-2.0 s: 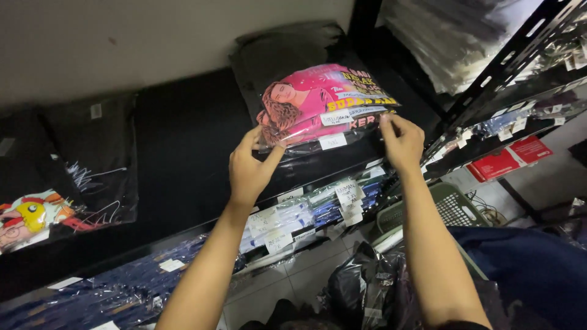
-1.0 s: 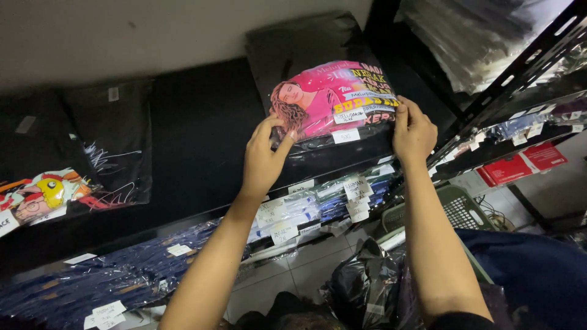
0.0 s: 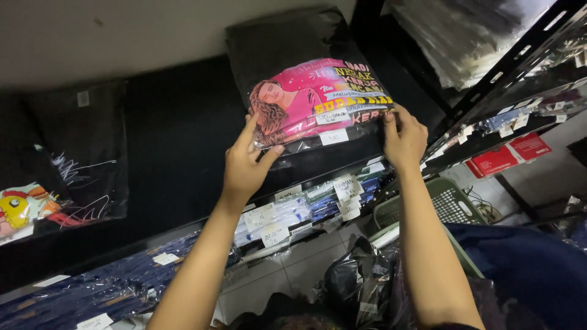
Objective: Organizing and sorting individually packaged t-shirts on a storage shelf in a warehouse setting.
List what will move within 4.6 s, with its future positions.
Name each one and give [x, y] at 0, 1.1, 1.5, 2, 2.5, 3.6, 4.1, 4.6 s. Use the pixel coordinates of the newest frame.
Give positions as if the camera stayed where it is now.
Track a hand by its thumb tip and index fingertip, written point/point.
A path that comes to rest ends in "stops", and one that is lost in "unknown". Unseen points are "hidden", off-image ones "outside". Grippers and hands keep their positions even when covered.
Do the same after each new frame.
packaged black t-shirt with pink woman graphic: [309, 80] [295, 111] stops
packaged dark purple t-shirt: hidden [454, 329] outside [300, 299] outside outside outside hidden
left hand: [283, 147]/[258, 112] [258, 133]/[242, 114] [259, 136]/[241, 116] [283, 300]/[295, 305] outside outside outside unknown
right hand: [382, 111]/[390, 104] [353, 305]/[388, 264] outside/[424, 305] outside/[295, 320] [296, 324]/[319, 300] outside/[15, 186] [6, 262]/outside [299, 311]/[310, 295]

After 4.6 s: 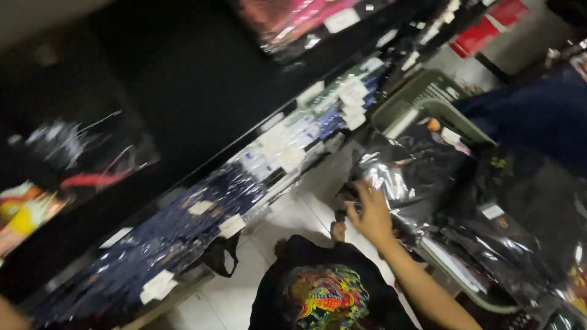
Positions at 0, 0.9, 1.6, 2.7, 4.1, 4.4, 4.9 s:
packaged black 'Jangan Takut' t-shirt: [408, 179] [405, 178] [366, 192] [310, 142] [197, 81] [194, 96] [190, 91]
right hand: [345, 201]/[351, 185] [419, 212]/[445, 199] [400, 197]/[402, 189] [383, 146]/[385, 129] [341, 210]/[338, 196] [413, 207]/[422, 190] [417, 191]/[414, 171]

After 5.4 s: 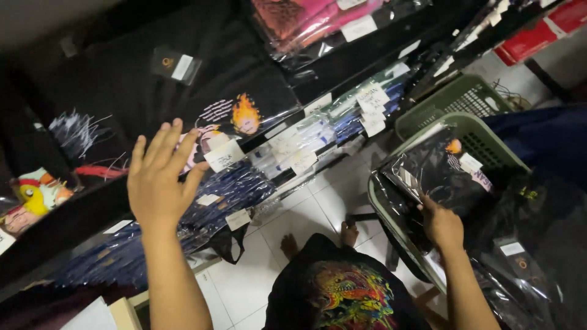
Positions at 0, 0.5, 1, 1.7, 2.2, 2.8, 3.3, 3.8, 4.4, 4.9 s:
packaged black 'Jangan Takut' t-shirt: [438, 176] [392, 180] [358, 189] [295, 202] [324, 209] [310, 224] [218, 238] [152, 151] [171, 130] [173, 130]
packaged black 'Jangan Takut Setan' t-shirt: hidden [459, 175] [459, 175] [428, 171] [345, 189] [331, 190] [279, 174] [141, 79] [146, 69] [138, 74]
left hand: [206, 160]/[196, 131] [221, 204]/[201, 187] [334, 209]/[333, 207] [283, 214]/[278, 207] [327, 188]/[319, 191] [289, 215]/[294, 197] [201, 187]/[212, 163] [0, 10]/outside [170, 142]/[148, 91] [140, 147]/[130, 115]
right hand: [421, 207]/[421, 195] [362, 208]/[364, 195] [392, 204]/[406, 188] [410, 203]/[417, 189] [320, 233]/[332, 211] [384, 198]/[386, 184] [362, 211]/[353, 194] [218, 91]/[225, 105] [284, 71]/[297, 30] [271, 80]/[276, 61]

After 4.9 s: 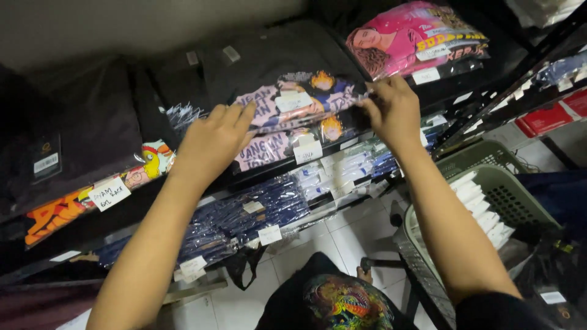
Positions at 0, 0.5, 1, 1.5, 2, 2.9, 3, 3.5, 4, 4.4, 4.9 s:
packaged black 'Jangan Takut' t-shirt: [289, 124] [273, 136] [273, 136] [273, 136] [273, 136] [273, 136] [273, 136] [273, 136] [280, 136] [327, 156] [387, 214]
packaged black 'Jangan Takut Setan' t-shirt: [280, 78] [276, 86] [259, 99] [261, 135] [296, 51] [271, 72] [268, 72] [275, 72] [275, 72] [281, 76] [281, 76]
left hand: [250, 136]/[254, 109] [260, 149]/[255, 120] [241, 130]/[248, 96] [187, 109]/[189, 111] [233, 68]/[217, 59] [262, 153]/[252, 132] [261, 152]/[252, 134] [261, 152]/[215, 113] [259, 133]/[261, 111] [264, 131]/[262, 112] [283, 135]/[290, 115]
right hand: [357, 103]/[365, 89] [355, 125]/[368, 108] [336, 115]/[337, 107] [333, 141]/[329, 104] [340, 112]/[313, 67] [303, 124]/[299, 87] [320, 119]/[315, 92] [332, 137]/[328, 97] [321, 128]/[319, 113] [364, 183]/[370, 153] [482, 249]/[464, 212]

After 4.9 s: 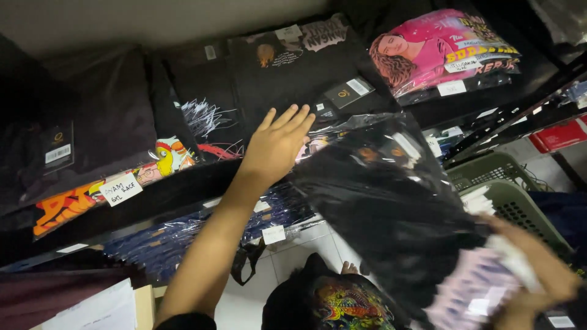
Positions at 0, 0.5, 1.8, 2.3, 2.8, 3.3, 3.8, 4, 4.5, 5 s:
packaged black 'Jangan Takut' t-shirt: [404, 225] [477, 127] [314, 82] [317, 80] [318, 80] [318, 82] [311, 87] stops
left hand: [304, 137]/[312, 116] [315, 154]/[319, 129] [268, 145]/[259, 148] [265, 128]/[250, 114] [270, 127]/[250, 111] [287, 167]/[263, 125] [288, 166]/[263, 128] [287, 168]/[262, 130] [281, 164]/[260, 130] [286, 164]/[266, 129]
right hand: [501, 268]/[483, 228] [545, 114]/[550, 84] [358, 140]/[369, 90] [386, 122]/[386, 99] [384, 120]/[391, 99] [380, 135]/[389, 98] [379, 132]/[389, 100] [378, 133]/[391, 100] [375, 135]/[390, 100] [451, 109]/[455, 90]

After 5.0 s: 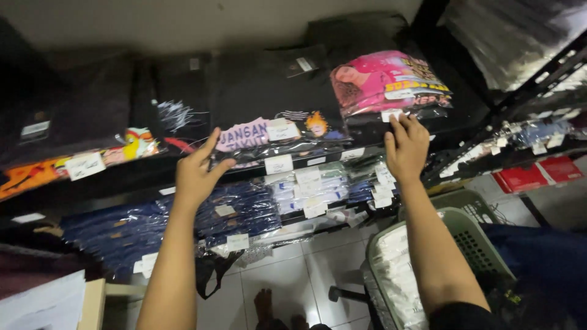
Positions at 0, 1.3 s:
left hand: [236, 163]/[221, 130] [378, 104]/[383, 73]

